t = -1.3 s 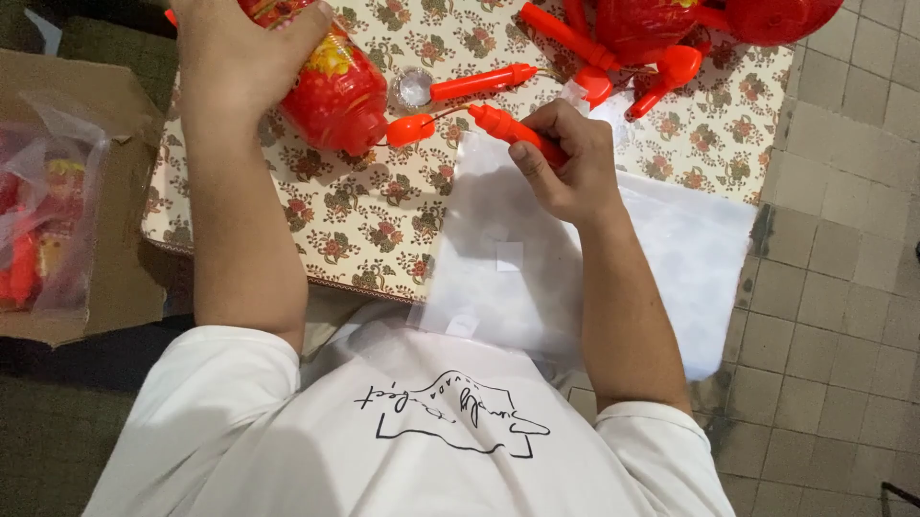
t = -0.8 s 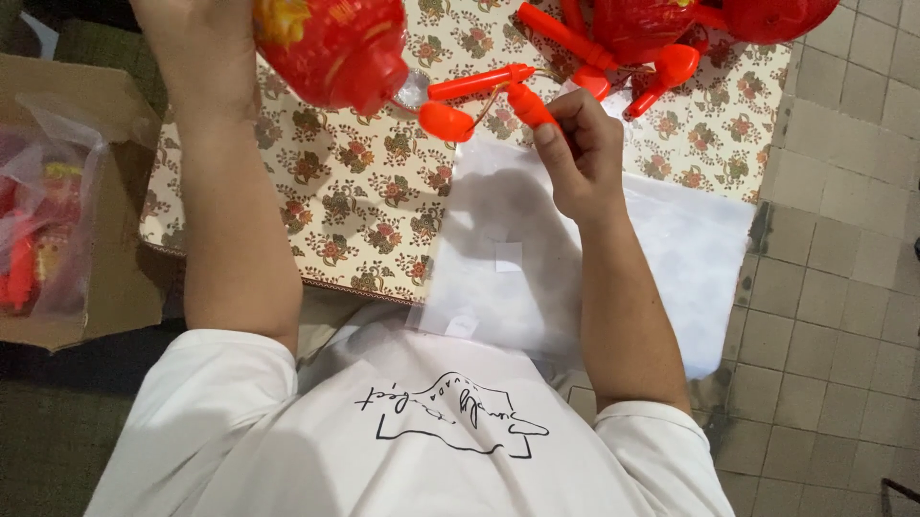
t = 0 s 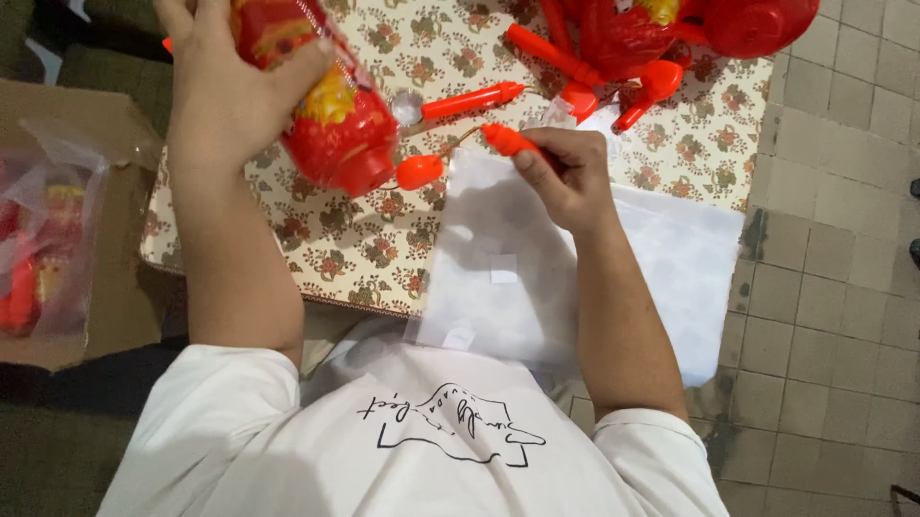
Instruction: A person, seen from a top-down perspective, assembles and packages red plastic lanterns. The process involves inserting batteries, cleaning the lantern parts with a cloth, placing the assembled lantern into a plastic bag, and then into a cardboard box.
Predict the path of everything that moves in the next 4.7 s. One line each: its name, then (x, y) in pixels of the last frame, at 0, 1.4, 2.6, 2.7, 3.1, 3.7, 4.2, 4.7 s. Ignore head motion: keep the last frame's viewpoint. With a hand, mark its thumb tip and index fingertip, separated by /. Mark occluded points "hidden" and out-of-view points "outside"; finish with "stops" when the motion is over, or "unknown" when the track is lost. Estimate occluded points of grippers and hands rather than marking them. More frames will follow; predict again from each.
red printed plastic lantern: (313, 89) (308, 107) (308, 107) (317, 94) (326, 102) (319, 17) (314, 17) (321, 85)
red lantern handle tube: (529, 152) (511, 170) (530, 153) (530, 151) (518, 158) (550, 136) (550, 129) (496, 173)
small red handle cap: (493, 134) (479, 160) (486, 136) (489, 133) (484, 141) (545, 98) (543, 93) (469, 162)
left hand: (323, 41)/outside (487, 176)/(484, 148) (363, 44)/outside (325, 18)/outside (356, 67)/outside outside outside (325, 66)/outside
right hand: (518, 151)/(512, 158) (492, 172)/(489, 157) (517, 153)/(517, 164) (520, 153)/(517, 161) (514, 162)/(509, 158) (558, 141)/(533, 138) (554, 132)/(533, 146) (503, 169)/(495, 188)

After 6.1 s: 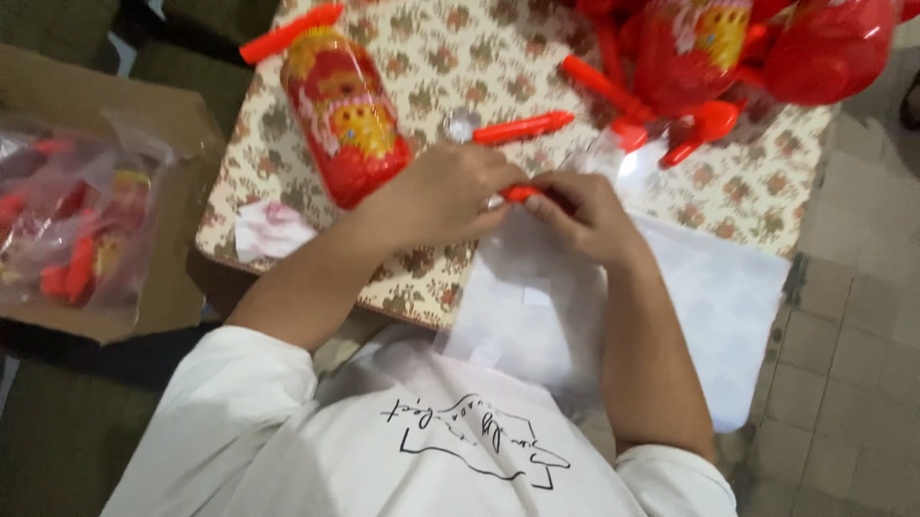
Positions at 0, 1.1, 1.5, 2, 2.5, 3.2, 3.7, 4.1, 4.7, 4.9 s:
red printed plastic lantern: (342, 118) (342, 118) (342, 118) (342, 118) (342, 118) (419, 54) (453, 38) (504, 42) (529, 239) (526, 155)
red lantern handle tube: (535, 197) (527, 200) (534, 199) (544, 190) (565, 174) (585, 151) (626, 127) (624, 155) (631, 162) (642, 143)
small red handle cap: (510, 194) (505, 197) (508, 195) (513, 185) (518, 161) (569, 135) hidden hidden hidden (699, 93)
left hand: (505, 207)/(514, 188) (506, 207)/(494, 195) (486, 193)/(491, 190) (516, 196)/(514, 173) (404, 49)/outside (400, 45)/outside (432, 83)/outside (475, 89)/outside (511, 257)/(566, 177) (482, 210)/(518, 96)
right hand: (525, 198)/(522, 193) (518, 208)/(519, 194) (521, 206)/(519, 185) (523, 198)/(531, 172) (541, 182)/(556, 160) (584, 161)/(580, 143) (617, 155)/(606, 136) (680, 131)/(655, 99) (686, 140)/(671, 115) (669, 142)/(651, 118)

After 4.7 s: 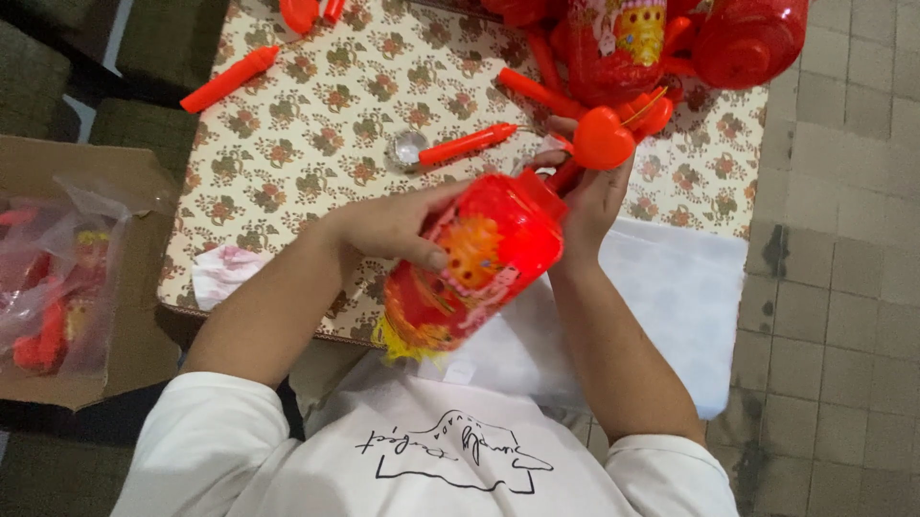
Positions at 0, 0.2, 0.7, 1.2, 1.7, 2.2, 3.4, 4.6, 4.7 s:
red printed plastic lantern: (471, 261) (458, 180) (453, 154) (431, 168) (438, 177) (441, 180) (299, 173) stops
red lantern handle tube: (571, 169) (575, 152) (543, 165) (566, 161) (561, 164) (561, 162) (521, 194) (508, 183) (504, 183)
small red handle cap: hidden (618, 99) (560, 121) (596, 113) (590, 119) (587, 117) hidden (477, 178) (473, 178)
left hand: (449, 285)/(505, 195) (422, 240)/(447, 123) (435, 201)/(439, 97) (409, 184)/(448, 124) (385, 155)/(446, 122) (396, 165)/(452, 113) (497, 201)/(514, 163) (485, 189)/(474, 166) (485, 189)/(474, 166)
right hand: (617, 143)/(600, 120) (598, 148)/(580, 126) (548, 173)/(535, 144) (579, 171)/(563, 133) (573, 173)/(556, 134) (570, 170)/(554, 134) (499, 177)/(498, 185) (480, 183)/(486, 169) (477, 186)/(484, 165)

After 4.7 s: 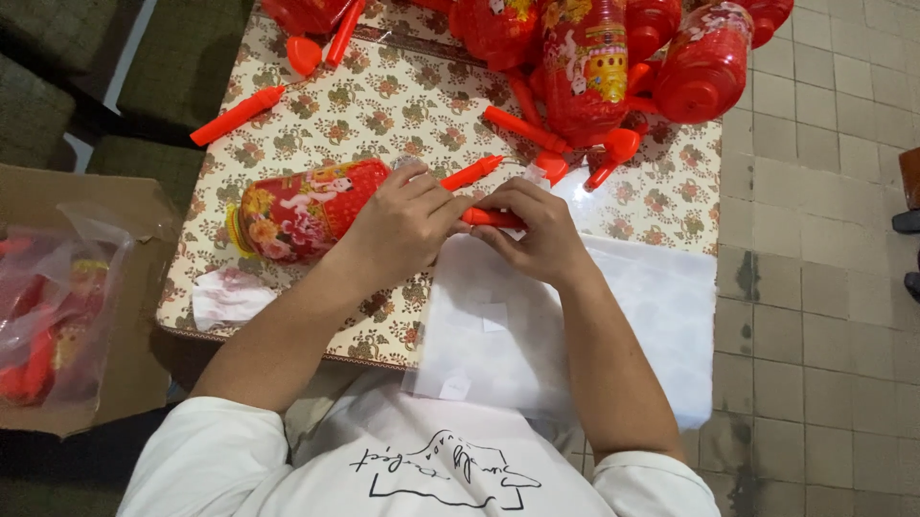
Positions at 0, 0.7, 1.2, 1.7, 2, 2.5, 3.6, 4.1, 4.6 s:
red lantern handle tube: (494, 218) (493, 212) (491, 214) (483, 211) (486, 211) (484, 209) (504, 202) (481, 199) (500, 211)
small red handle cap: (466, 214) (462, 207) (465, 211) (464, 209) (460, 209) (459, 207) (454, 264) stops
blue and white battery: hidden hidden hidden hidden hidden hidden (482, 198) (462, 195) (445, 213)
left hand: (477, 224)/(466, 203) (476, 218)/(467, 195) (477, 220)/(470, 198) (476, 219)/(467, 196) (476, 221)/(465, 196) (472, 216)/(464, 191) (477, 231)/(471, 197) (463, 211)/(463, 171) (444, 192)/(471, 203)
right hand: (470, 222)/(476, 202) (472, 218)/(477, 197) (473, 223)/(480, 200) (474, 218)/(473, 198) (471, 216)/(477, 198) (474, 211)/(479, 192) (496, 201)/(496, 184) (502, 205)/(478, 182) (494, 218)/(520, 194)

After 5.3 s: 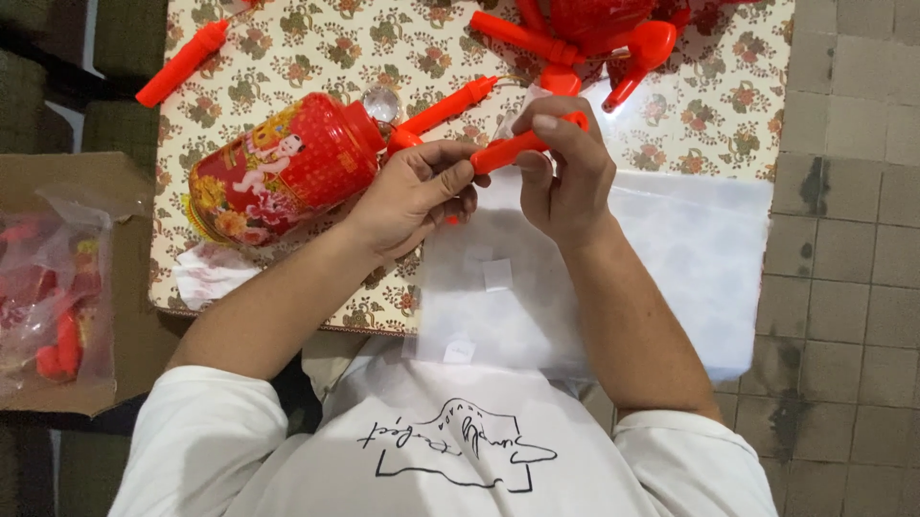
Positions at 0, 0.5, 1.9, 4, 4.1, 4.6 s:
red printed plastic lantern: (285, 169) (285, 169) (285, 169) (245, 172) (239, 167) (245, 175)
red lantern handle tube: (529, 141) (558, 132) (492, 163) hidden hidden hidden
blue and white battery: (430, 164) (433, 163) (406, 163) hidden hidden hidden
blue and white battery: hidden (478, 149) (427, 144) (441, 140) (442, 135) (430, 135)
left hand: (468, 168)/(483, 152) (465, 156)/(473, 147) (470, 148)/(464, 124) (364, 99)/(385, 119) (376, 114)/(395, 109) (401, 146)/(417, 127)
right hand: (537, 151)/(544, 123) (556, 151)/(553, 120) (478, 159)/(466, 134) (470, 132)/(462, 120) (472, 133)/(465, 116) (457, 130)/(455, 145)

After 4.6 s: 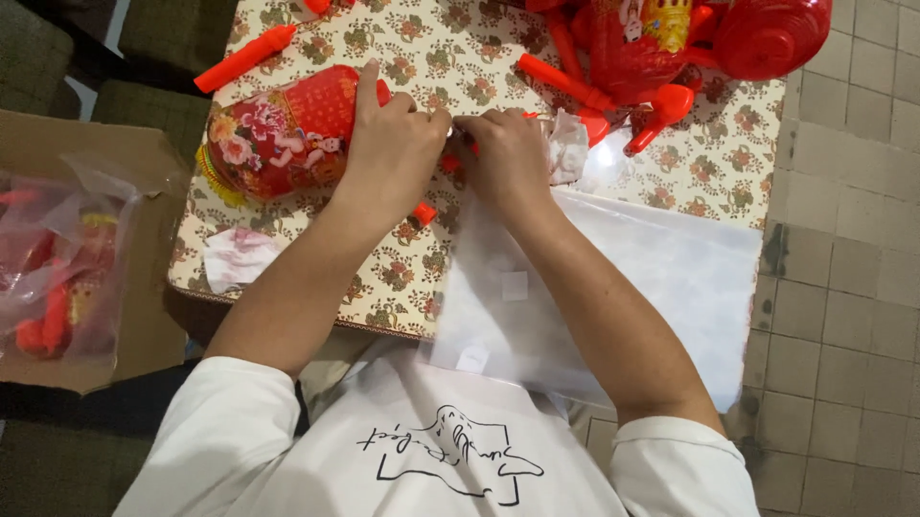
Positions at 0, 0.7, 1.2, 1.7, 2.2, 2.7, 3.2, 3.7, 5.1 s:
red lantern handle tube: hidden (541, 201) (542, 178) (522, 169) (528, 157) (559, 130) (545, 122) (544, 129) (516, 138)
small red handle cap: (424, 214) (424, 214) (424, 214) (424, 214) (469, 173) (485, 128) (487, 131) (485, 120) (473, 119)
blue and white battery: hidden (426, 132) (423, 123) (419, 110) (419, 110) (419, 110) (419, 110) (419, 110) hidden
blue and white battery: (453, 131) (435, 120) (436, 114) (438, 105) (438, 105) (438, 105) (438, 105) (438, 105) hidden
left hand: (415, 145)/(432, 130) (408, 124)/(427, 103) (435, 148)/(449, 141) (400, 214)/(429, 188) (461, 202)/(461, 187) (486, 158)/(489, 131) (498, 163)/(491, 134) (490, 151)/(487, 121) (482, 144)/(474, 127)
right hand: (468, 139)/(465, 151) (529, 170)/(524, 151) (531, 153)/(517, 128) (518, 141)/(516, 107) (529, 137)/(518, 113) (595, 99)/(597, 85) (589, 101)/(599, 74) (570, 115)/(566, 113) (501, 145)/(510, 124)

